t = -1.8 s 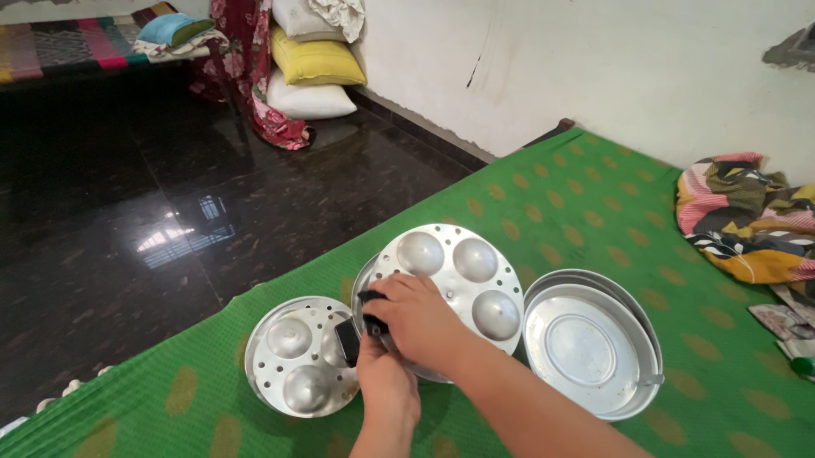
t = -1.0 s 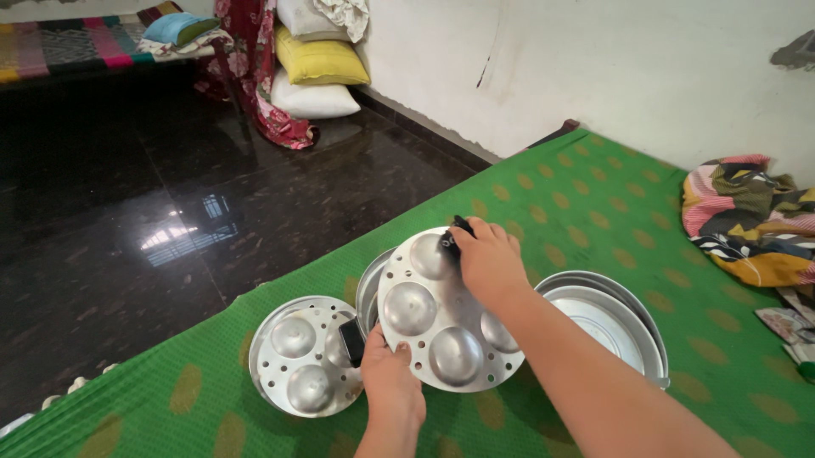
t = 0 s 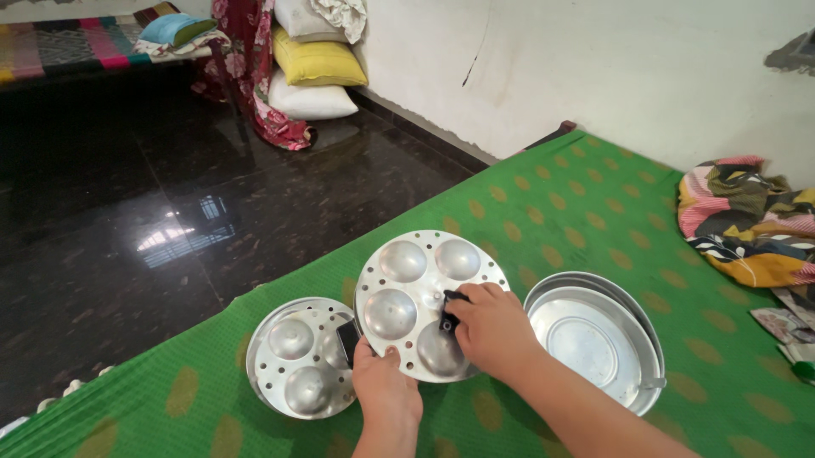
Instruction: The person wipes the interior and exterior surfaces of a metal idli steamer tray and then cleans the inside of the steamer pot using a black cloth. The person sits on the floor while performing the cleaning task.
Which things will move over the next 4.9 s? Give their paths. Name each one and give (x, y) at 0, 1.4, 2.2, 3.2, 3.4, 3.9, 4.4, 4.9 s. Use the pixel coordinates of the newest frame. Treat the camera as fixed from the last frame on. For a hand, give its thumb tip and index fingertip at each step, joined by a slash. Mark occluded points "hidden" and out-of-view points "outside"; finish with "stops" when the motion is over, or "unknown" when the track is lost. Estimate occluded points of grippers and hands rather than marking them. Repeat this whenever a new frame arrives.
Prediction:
black cloth: (452, 310) (378, 299) (396, 245) (480, 295) (465, 327) (435, 351) (401, 345) (468, 334)
right hand: (463, 326)/(450, 310) (389, 310)/(376, 293) (406, 258)/(397, 240) (491, 311)/(482, 286) (477, 347)/(463, 318) (445, 377)/(426, 352) (407, 358)/(395, 337) (477, 353)/(469, 327)

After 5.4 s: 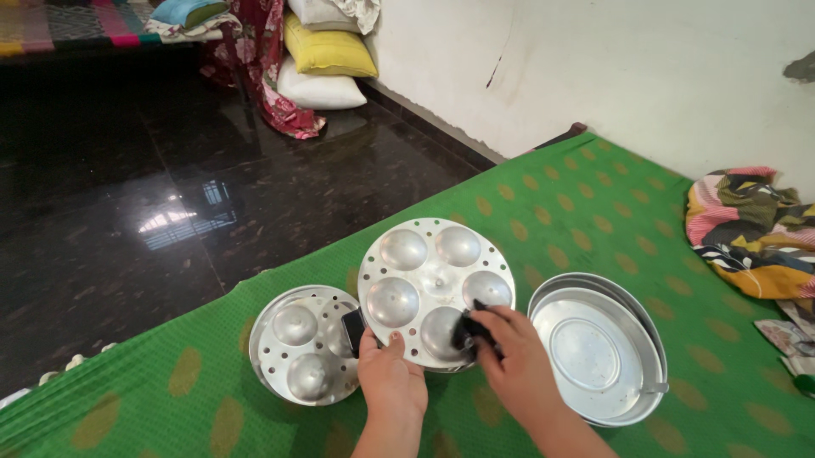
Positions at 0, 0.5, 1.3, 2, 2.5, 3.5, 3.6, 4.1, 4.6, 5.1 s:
black cloth: (471, 329) (428, 289) (429, 292) (397, 309) (409, 321) (476, 327) (482, 330) (423, 312) (435, 300) (420, 292)
left hand: (398, 330)/(385, 313) (400, 335)/(387, 315) (400, 326)/(390, 307) (388, 321)/(400, 309) (398, 313)/(388, 301) (492, 352)/(468, 308) (495, 355)/(480, 312) (424, 319)/(378, 290) (466, 334)/(447, 299) (431, 321)/(414, 283)
right hand: (479, 343)/(477, 315) (439, 304)/(424, 279) (455, 321)/(444, 286) (425, 357)/(405, 326) (477, 334)/(496, 306) (501, 333)/(483, 316) (499, 336)/(479, 320) (502, 331)/(482, 320) (507, 329)/(490, 314) (515, 328)/(493, 318)

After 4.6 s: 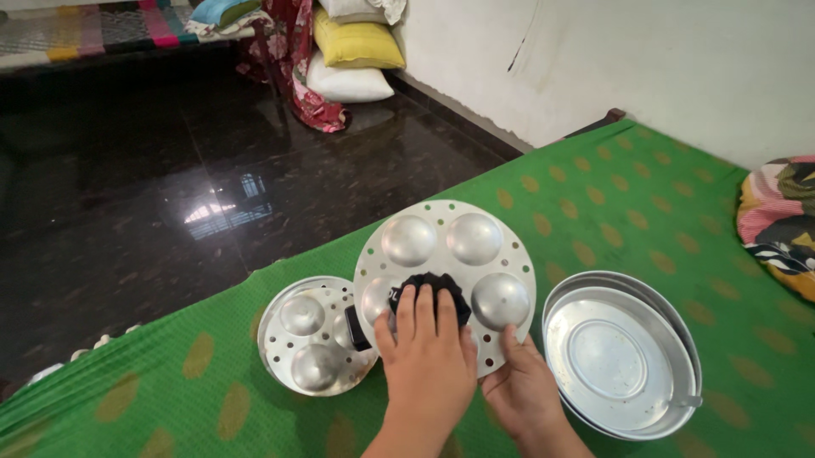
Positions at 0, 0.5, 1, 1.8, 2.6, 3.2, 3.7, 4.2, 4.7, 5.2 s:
round metal idli tray: (444, 289) (448, 289) (444, 293) (441, 292) (462, 287) (453, 294) (447, 300) (422, 315) (451, 293) (452, 300)
black cloth: (430, 295) (415, 287) (397, 276) (480, 305) (468, 312) (433, 295) (393, 279) (448, 293) (488, 318) (421, 288)
left hand: (462, 332)/(443, 294) (427, 316)/(409, 276) (409, 300)/(387, 264) (485, 340)/(486, 303) (458, 345)/(468, 309) (424, 327)/(434, 293) (404, 312)/(395, 274) (453, 327)/(450, 289) (486, 353)/(488, 320) (415, 328)/(420, 288)
right hand: (512, 327)/(496, 311) (522, 326)/(499, 315) (520, 323)/(497, 311) (515, 328)/(492, 309) (534, 326)/(514, 309) (532, 323)/(511, 311) (528, 322)/(504, 307) (506, 336)/(481, 323) (528, 325)/(503, 310) (534, 324)/(514, 311)

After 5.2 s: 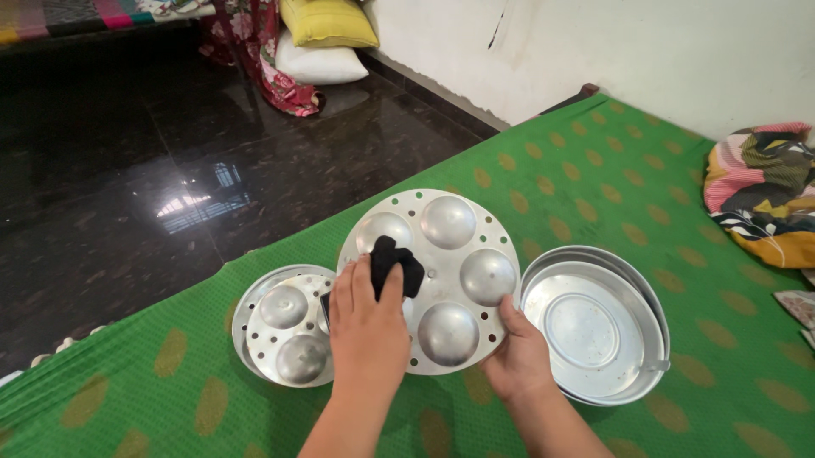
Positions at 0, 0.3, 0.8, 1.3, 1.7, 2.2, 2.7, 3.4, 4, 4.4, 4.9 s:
round metal idli tray: (429, 279) (428, 283) (395, 298) (431, 260) (470, 240) (411, 269) (414, 278) (422, 273) (426, 269) (437, 261) (448, 256)
black cloth: (396, 267) (379, 261) (403, 258) (450, 282) (429, 284) (395, 316) (326, 276) (324, 283) (394, 275) (445, 301) (422, 295)
left hand: (390, 307)/(395, 266) (387, 296)/(376, 254) (418, 292)/(403, 251) (447, 320)/(447, 278) (439, 316)/(428, 277) (377, 273)/(402, 260) (364, 287)/(352, 268) (362, 289)/(345, 273) (401, 318)/(388, 270) (450, 336)/(449, 297) (418, 323)/(415, 289)
right hand: (509, 298)/(490, 286) (509, 296)/(487, 286) (481, 312)/(455, 302) (498, 302)/(486, 279) (510, 298)/(505, 278) (482, 340)/(452, 317) (471, 332)/(448, 319) (506, 293)/(494, 275) (502, 296)/(492, 272) (508, 297)/(502, 269) (516, 298)/(513, 273)

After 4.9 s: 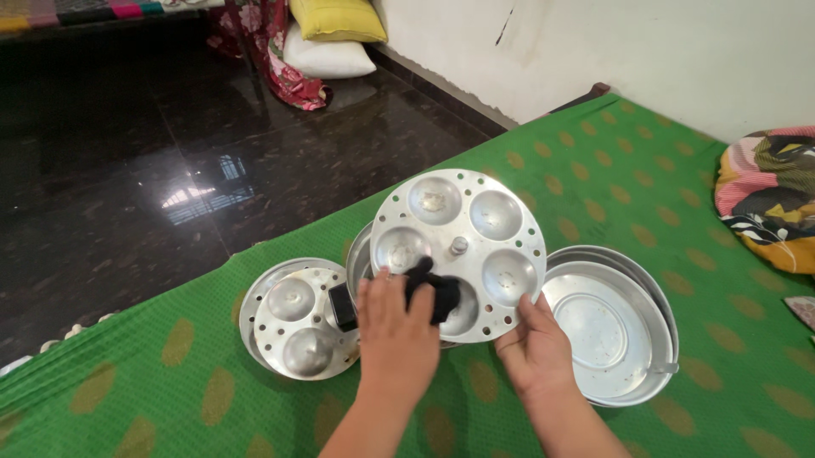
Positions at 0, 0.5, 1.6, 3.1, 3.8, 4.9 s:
round metal idli tray: (457, 254) (425, 271) (277, 306) (288, 298) (291, 321) (286, 318)
black cloth: (432, 293) (318, 293) (203, 352) (306, 298) (327, 333) (427, 335)
left hand: (428, 321)/(425, 287) (356, 296)/(321, 283) (237, 344)/(199, 355) (320, 317)/(296, 297) (332, 360)/(327, 343) (390, 315)/(354, 274)
right hand: (526, 297)/(522, 272) (507, 298)/(492, 275) (505, 304)/(482, 286) (444, 341)/(438, 317) (454, 335)/(444, 313) (433, 338)/(428, 328)

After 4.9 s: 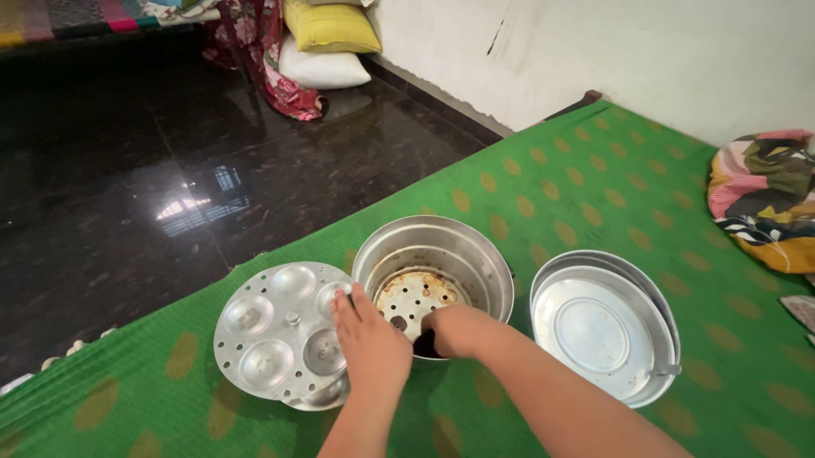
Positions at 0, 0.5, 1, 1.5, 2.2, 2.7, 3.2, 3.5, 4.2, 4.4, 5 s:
black cloth: (427, 343) (428, 349) (417, 293) (399, 325) (415, 316) (426, 338) (427, 341) (430, 341) (444, 330) (443, 324) (392, 313)
right hand: (433, 346)/(428, 336) (433, 355)/(444, 351) (398, 337)/(403, 293) (403, 351)/(391, 334) (419, 334)/(415, 315) (424, 333)/(420, 307) (421, 340)/(411, 302) (414, 328)/(413, 303) (423, 318)/(441, 269) (423, 311)/(445, 268) (396, 332)/(387, 311)

